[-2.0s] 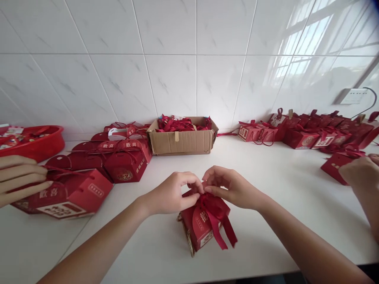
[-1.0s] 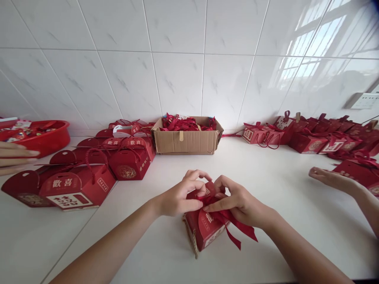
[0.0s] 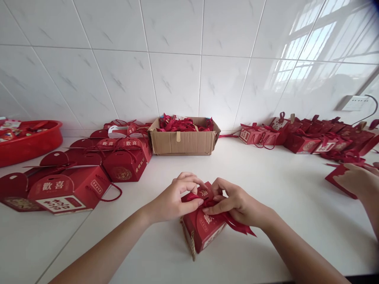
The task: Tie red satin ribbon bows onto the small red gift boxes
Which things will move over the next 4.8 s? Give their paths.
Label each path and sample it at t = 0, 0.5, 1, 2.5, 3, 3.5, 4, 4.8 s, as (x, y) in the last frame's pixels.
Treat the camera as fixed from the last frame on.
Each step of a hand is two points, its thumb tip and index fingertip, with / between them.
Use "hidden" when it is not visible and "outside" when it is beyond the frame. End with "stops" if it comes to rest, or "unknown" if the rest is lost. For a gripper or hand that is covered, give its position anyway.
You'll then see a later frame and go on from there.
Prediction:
small red gift box with gold rope handles: (202, 221) (203, 221) (205, 221) (209, 218) (209, 218) (207, 220) (207, 218) (205, 224)
red satin ribbon bow: (207, 204) (210, 204) (216, 204) (215, 203) (216, 203) (213, 204) stops
left hand: (202, 201)/(191, 203) (214, 198)/(211, 199) (214, 200)/(195, 203) (212, 198)/(190, 201) (211, 200)/(194, 206) (213, 200)/(194, 205) (211, 199)/(192, 206) (210, 201)/(202, 203)
right hand: (216, 206)/(202, 216) (220, 199)/(208, 211) (218, 188)/(220, 188) (225, 184)/(230, 188) (244, 196)/(247, 195) (234, 243)/(231, 246) (219, 257)/(206, 261) (239, 218)/(236, 207)

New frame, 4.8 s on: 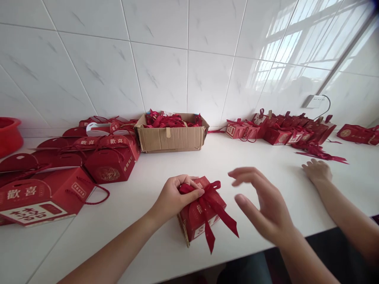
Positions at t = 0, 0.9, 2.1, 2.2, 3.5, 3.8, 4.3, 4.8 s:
small red gift box with gold rope handles: (200, 212) (201, 215) (206, 168) (219, 155) (220, 132) stops
red satin ribbon bow: (205, 194) (206, 201) (209, 159) (221, 148) (220, 125) stops
small red gift box with red cord handles: (43, 196) (43, 196) (43, 196) (43, 196) (43, 196) (43, 196) (106, 185) (153, 176)
left hand: (204, 190)/(196, 194) (204, 195)/(182, 198) (169, 161)/(172, 161) (170, 162)/(173, 162) (182, 181)/(181, 172) (114, 184)/(109, 173) unknown
right hand: (230, 200)/(228, 192) (214, 188)/(213, 183) (217, 175)/(220, 150) (224, 162)/(237, 147) (220, 156)/(220, 152) unknown

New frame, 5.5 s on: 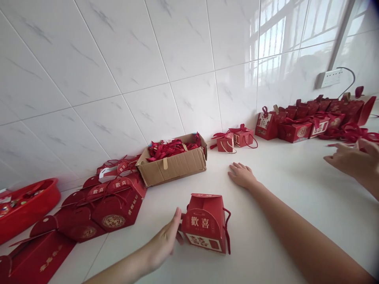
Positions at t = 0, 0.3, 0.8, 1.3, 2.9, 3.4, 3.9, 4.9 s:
red satin ribbon: hidden hidden (172, 148) (138, 182) (283, 219) (269, 224) (298, 220) (247, 237)
left hand: (181, 210)/(195, 220) (178, 164)/(179, 165) (175, 142)/(173, 141) (127, 148)/(127, 147) unknown
right hand: (230, 172)/(230, 167) (230, 172)/(230, 167) (229, 171)/(229, 166) (215, 153)/(213, 158) (372, 68)/(353, 55) (292, 94)/(280, 96) (313, 94)/(300, 98) (234, 136)/(247, 153)

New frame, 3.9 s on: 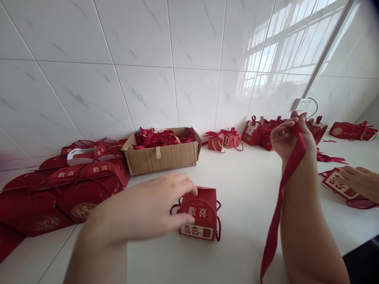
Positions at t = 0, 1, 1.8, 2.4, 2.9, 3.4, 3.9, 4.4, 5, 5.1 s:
small red gift box with red cord handles: (198, 214) (197, 218) (195, 203) (195, 203) (192, 203) (194, 203) (194, 202) (192, 202) stops
red satin ribbon: (277, 211) (251, 221) (246, 217) (247, 218) (245, 216) (243, 213) (225, 209) (225, 176) (212, 199) (211, 199)
left hand: (182, 223)/(183, 208) (192, 206)/(193, 203) (197, 185)/(196, 187) (198, 187)/(193, 194) (196, 177)/(196, 181) (189, 169)/(187, 175) (188, 190)/(178, 189) (175, 191)/(180, 187) (174, 189)/(174, 187) (175, 189)/(174, 186)
right hand: (304, 112)/(296, 113) (248, 132)/(256, 150) (205, 180)/(217, 189) (204, 182)/(215, 191) (202, 172)/(200, 174) (204, 176)/(201, 179) (211, 150)/(206, 159) (312, 109)/(313, 115) (193, 181)/(202, 184) (192, 181)/(201, 185)

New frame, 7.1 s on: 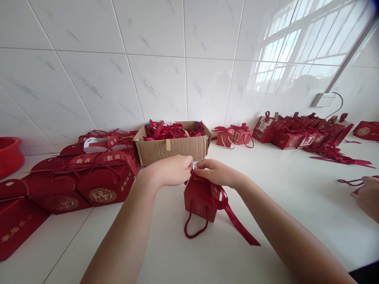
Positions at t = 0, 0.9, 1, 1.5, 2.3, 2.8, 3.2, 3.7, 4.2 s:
small red gift box with red cord handles: (201, 197) (203, 196) (203, 196) (203, 196) (202, 197) (204, 203) (210, 215) stops
red satin ribbon: (221, 197) (200, 174) (200, 174) (202, 175) (205, 178) (206, 183) (212, 195) (216, 195) (217, 195)
left hand: (189, 171)/(186, 176) (128, 110)/(129, 113) (128, 111)/(127, 113) (141, 110)/(139, 116) (144, 101)/(147, 109) (153, 112)/(148, 102) (172, 114)/(167, 102) (187, 125)/(183, 103) (186, 123)/(182, 106)
right hand: (196, 173)/(199, 180) (228, 190)/(232, 191) (233, 185)/(238, 184) (245, 162)/(242, 167) (242, 131)/(242, 140) (255, 117)/(252, 136) (258, 118)/(252, 128) (263, 118)/(255, 125) (259, 121)/(255, 124)

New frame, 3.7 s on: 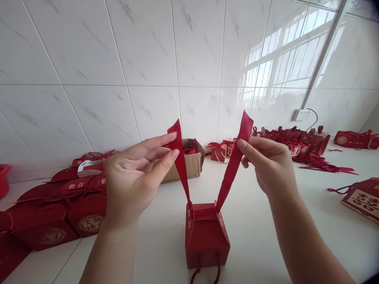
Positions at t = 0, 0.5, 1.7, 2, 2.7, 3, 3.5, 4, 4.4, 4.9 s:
small red gift box with red cord handles: (207, 236) (207, 236) (207, 236) (207, 236) (207, 236) (207, 236) (207, 236) (207, 236) (207, 236) (210, 247)
red satin ribbon: (205, 213) (206, 213) (206, 213) (205, 213) (192, 189) (192, 188) (198, 180) (196, 184) (207, 189) (207, 217)
left hand: (178, 152)/(174, 137) (178, 151)/(174, 139) (177, 151)/(174, 139) (182, 152)/(173, 145) (205, 165)/(185, 136) (204, 164)/(189, 138) (201, 175)/(204, 161) (198, 168)/(199, 161) (181, 184)/(179, 167) (140, 229)/(142, 220)
right hand: (239, 143)/(235, 148) (237, 145)/(235, 147) (237, 146)/(235, 148) (233, 149)/(229, 149) (208, 169)/(210, 179) (207, 164)/(207, 171) (211, 177)/(204, 178) (213, 182)/(199, 185) (242, 190)/(234, 186) (269, 212)/(266, 217)

